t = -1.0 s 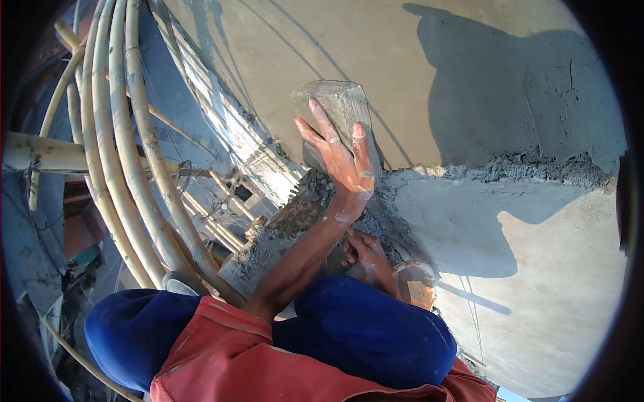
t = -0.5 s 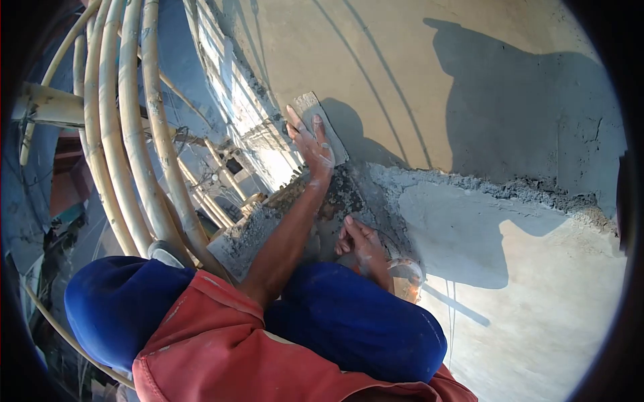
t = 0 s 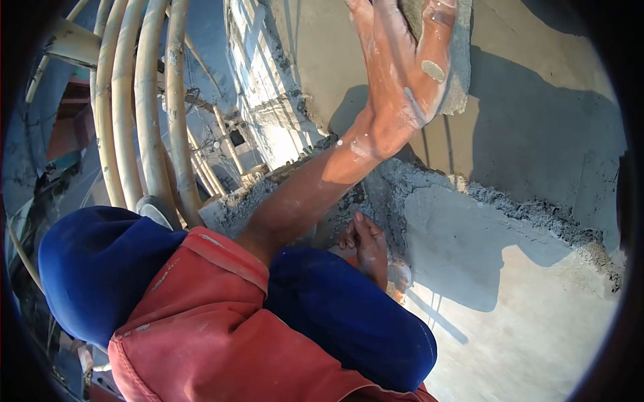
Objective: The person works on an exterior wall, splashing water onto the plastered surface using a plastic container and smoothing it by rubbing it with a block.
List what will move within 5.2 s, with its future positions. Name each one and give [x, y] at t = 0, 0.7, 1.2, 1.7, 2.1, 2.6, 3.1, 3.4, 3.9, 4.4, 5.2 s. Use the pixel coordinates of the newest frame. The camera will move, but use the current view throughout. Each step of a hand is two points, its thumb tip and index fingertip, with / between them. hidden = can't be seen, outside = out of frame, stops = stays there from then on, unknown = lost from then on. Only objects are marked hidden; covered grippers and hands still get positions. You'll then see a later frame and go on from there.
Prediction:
grey rectangular smoothing block: [435, 45] [363, 131] [330, 95] [415, 113] [475, 97] [515, 99] [409, 90] outside [403, 55] [392, 23] [369, 34]
left hand: [427, 24]/outside [371, 118]/[333, 100] [335, 83]/[303, 69] [449, 128]/[393, 76] [475, 147]/[479, 78] [498, 143]/[506, 58] [419, 111]/[402, 57] outside [424, 46]/outside [416, 41]/outside [392, 39]/outside
right hand: [361, 213]/[351, 233] [357, 213]/[345, 234] [339, 233]/[342, 250] [332, 236]/[333, 250] [339, 231]/[338, 244] [342, 230]/[341, 247] [340, 229]/[340, 246] [353, 224]/[349, 240] [347, 212]/[343, 231] [347, 225]/[345, 246] [370, 228]/[362, 245]

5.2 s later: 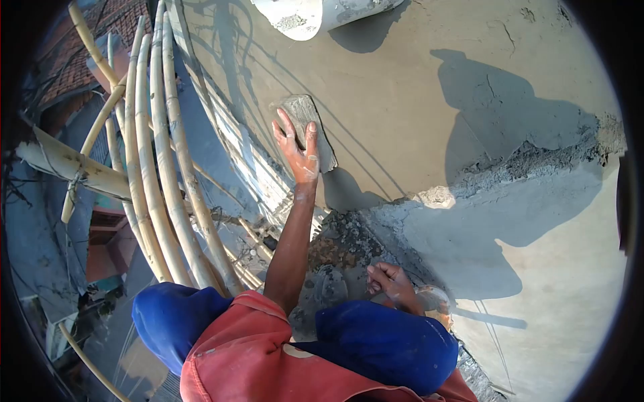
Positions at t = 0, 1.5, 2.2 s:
grey rectangular smoothing block: [304, 134] [233, 120] [416, 282]
left hand: [318, 129]/[283, 113] [231, 112]/[214, 118] [398, 280]/[414, 257]
right hand: [368, 265]/[369, 280] [389, 261]/[381, 273] [411, 301]/[420, 272]

